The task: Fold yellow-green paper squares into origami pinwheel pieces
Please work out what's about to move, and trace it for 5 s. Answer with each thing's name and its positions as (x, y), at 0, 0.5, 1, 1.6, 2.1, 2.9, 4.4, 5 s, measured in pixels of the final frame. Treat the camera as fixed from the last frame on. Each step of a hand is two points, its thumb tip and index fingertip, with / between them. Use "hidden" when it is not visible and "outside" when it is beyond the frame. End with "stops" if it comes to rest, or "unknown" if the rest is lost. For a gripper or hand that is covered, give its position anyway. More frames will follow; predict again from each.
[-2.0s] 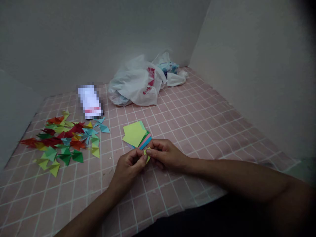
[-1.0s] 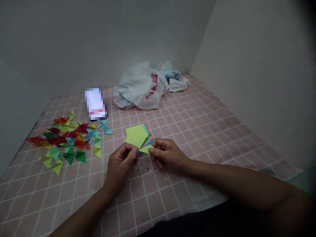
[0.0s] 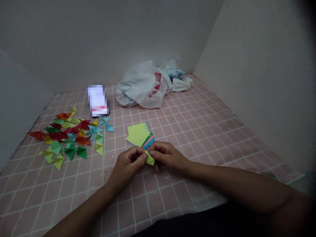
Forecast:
yellow-green folded origami piece: (150, 158) (150, 161) (148, 158) (149, 157) (150, 156) (145, 151) (148, 148) (146, 152)
left hand: (148, 154)/(147, 160) (148, 154)/(147, 162) (147, 152)/(146, 159) (150, 158)/(148, 164) (151, 158)/(146, 162) (143, 149)/(139, 158) (144, 149)/(146, 155) (148, 153)/(143, 159)
right hand: (148, 153)/(152, 158) (147, 156)/(153, 161) (147, 154)/(153, 159) (148, 155)/(152, 157) (150, 148)/(155, 156) (151, 149)/(150, 153) (151, 146)/(154, 152) (145, 153)/(152, 161)

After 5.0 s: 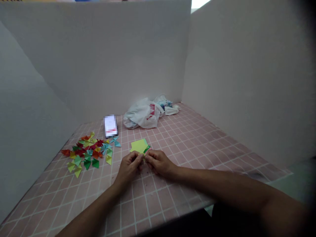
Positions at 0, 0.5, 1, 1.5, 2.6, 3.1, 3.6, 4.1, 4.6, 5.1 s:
yellow-green folded origami piece: (144, 155) (143, 158) (142, 156) (142, 157) (142, 157) (145, 153) (145, 155) (145, 161) (139, 155) (127, 149)
left hand: (145, 154)/(142, 162) (144, 155)/(140, 161) (142, 153)/(137, 160) (143, 155)/(139, 161) (142, 154)/(138, 160) (144, 155)/(140, 161) (145, 154)/(143, 162) (148, 157)/(146, 165) (142, 153)/(138, 159) (129, 146)/(128, 151)
right hand: (143, 156)/(149, 164) (144, 160)/(151, 166) (145, 153)/(153, 160) (143, 160)/(148, 163) (144, 159)/(146, 162) (148, 150)/(150, 153) (146, 155)/(149, 156) (145, 156)/(148, 159) (148, 148)/(152, 153) (145, 157)/(140, 146)

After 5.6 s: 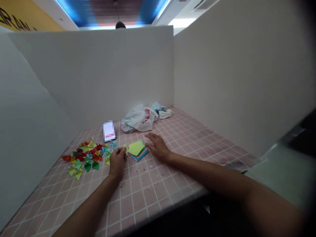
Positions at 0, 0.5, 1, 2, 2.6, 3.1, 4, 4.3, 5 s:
yellow-green folded origami piece: (126, 149) (128, 150) (138, 148) (134, 149) (134, 151) (135, 153) (134, 153) (134, 151) (133, 149)
left hand: (127, 147)/(126, 151) (128, 146)/(128, 146) (140, 143)/(138, 147) (135, 147)/(132, 149) (135, 150)/(132, 151) (135, 150)/(133, 152) (134, 152)/(132, 151) (131, 148)/(133, 149) (133, 149)/(132, 151)
right hand: (147, 144)/(144, 136) (151, 131)/(150, 123) (137, 141)/(137, 143) (133, 146)/(136, 145) (133, 151)/(137, 149) (134, 152)/(136, 149) (136, 152)/(136, 150) (136, 150)/(136, 150) (133, 148)/(135, 150)

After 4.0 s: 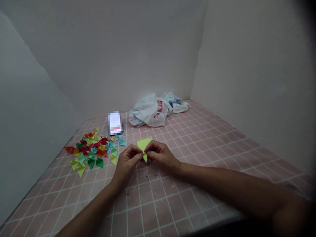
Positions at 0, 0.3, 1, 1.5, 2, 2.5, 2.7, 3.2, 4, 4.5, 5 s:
yellow-green folded origami piece: (145, 156) (144, 154) (144, 151) (143, 152) (145, 157) (145, 157) (144, 157) (145, 155) (146, 152) (143, 149) (144, 148)
left hand: (144, 154)/(142, 154) (141, 149)/(143, 151) (144, 152)/(142, 153) (145, 153)/(142, 153) (146, 153)/(143, 157) (146, 153)/(145, 160) (144, 151)/(144, 159) (146, 152)/(144, 159) (145, 151)/(143, 156) (141, 147)/(138, 146) (143, 150)/(143, 150)

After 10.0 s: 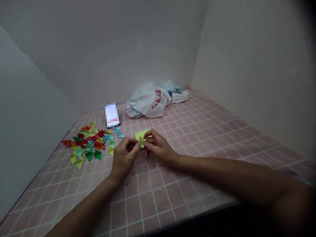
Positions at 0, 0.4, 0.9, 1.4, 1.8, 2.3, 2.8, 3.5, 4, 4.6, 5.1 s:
yellow-green folded origami piece: (141, 142) (142, 142) (142, 142) (141, 143) (141, 143) (140, 144) (139, 143) (139, 142) (139, 140) (138, 140) (134, 137)
left hand: (140, 143)/(139, 145) (139, 144)/(138, 144) (140, 144)/(139, 147) (139, 144)/(138, 146) (140, 143)/(139, 146) (138, 141)/(138, 145) (140, 142)/(138, 144) (140, 141)/(138, 142) (139, 142)/(136, 140) (138, 141)/(136, 140) (135, 138)/(130, 137)
right hand: (142, 145)/(144, 140) (143, 145)/(145, 142) (143, 145)/(144, 141) (145, 145)/(144, 144) (145, 145)/(142, 145) (145, 144)/(140, 146) (143, 145)/(142, 144) (144, 144)/(141, 146) (145, 142)/(145, 143) (143, 144)/(139, 146) (144, 146)/(132, 139)

